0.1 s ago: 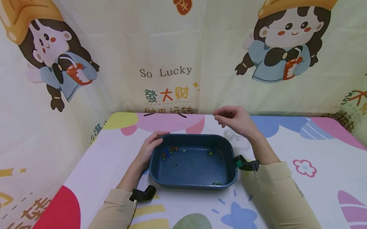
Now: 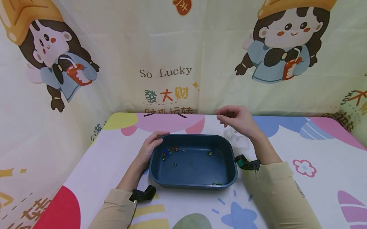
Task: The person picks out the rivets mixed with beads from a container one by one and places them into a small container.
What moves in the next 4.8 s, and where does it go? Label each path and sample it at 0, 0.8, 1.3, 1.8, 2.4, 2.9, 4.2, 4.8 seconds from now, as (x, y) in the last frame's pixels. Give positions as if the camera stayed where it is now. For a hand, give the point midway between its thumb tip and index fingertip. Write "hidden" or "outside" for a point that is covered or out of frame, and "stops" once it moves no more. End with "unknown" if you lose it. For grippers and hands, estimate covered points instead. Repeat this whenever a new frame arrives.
small silver rivet: (217, 116) (236, 114) (240, 118) hidden hidden hidden hidden hidden
right hand: (217, 116) (238, 113) (241, 118) (242, 117) (237, 111) (223, 112) (188, 128) (181, 139)

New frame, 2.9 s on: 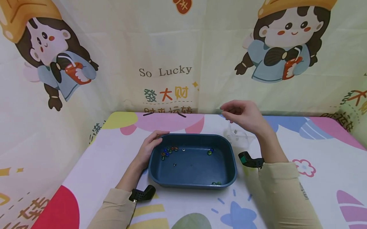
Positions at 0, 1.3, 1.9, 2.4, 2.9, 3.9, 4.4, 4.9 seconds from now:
right hand: (223, 112) (187, 128) (181, 139) (178, 144) (174, 153) (172, 166) stops

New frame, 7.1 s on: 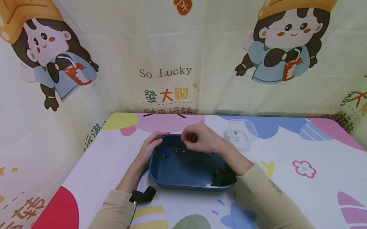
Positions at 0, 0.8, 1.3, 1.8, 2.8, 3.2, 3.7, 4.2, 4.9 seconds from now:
small silver rivet: (183, 141) (187, 136) (200, 126) (214, 119) (235, 117) (237, 120) hidden hidden hidden
right hand: (183, 143) (187, 137) (201, 128) (215, 121) (236, 118) (238, 120) (239, 118) (235, 113) (221, 112)

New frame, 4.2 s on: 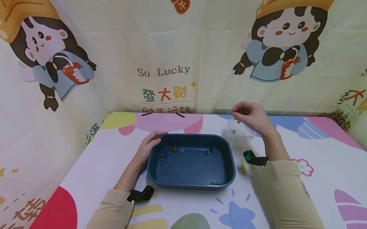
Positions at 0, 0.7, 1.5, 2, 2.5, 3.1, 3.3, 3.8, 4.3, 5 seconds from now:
right hand: (233, 112) (219, 111) (195, 120) (184, 130) (181, 135) (176, 147) (176, 149) (177, 151) (178, 153) (173, 161)

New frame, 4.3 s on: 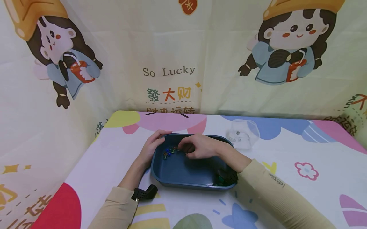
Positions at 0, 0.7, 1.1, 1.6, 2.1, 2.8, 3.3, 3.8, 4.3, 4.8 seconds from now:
small silver rivet: (186, 150) (186, 150) (186, 150) (186, 150) (181, 164) (180, 165) (180, 163) (179, 159) (181, 152) (183, 148)
right hand: (182, 154) (177, 161) (178, 159) (178, 162) (179, 166) (180, 167) (180, 165) (180, 161) (181, 153) (183, 149)

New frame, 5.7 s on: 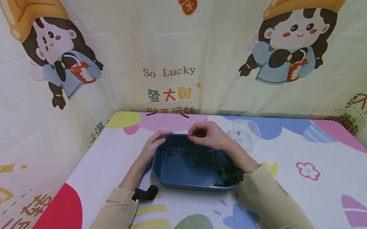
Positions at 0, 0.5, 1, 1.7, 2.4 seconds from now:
small silver rivet: (189, 138) (199, 128) (213, 121) (229, 118) (239, 122)
right hand: (189, 139) (199, 130) (214, 123) (231, 118) (241, 122)

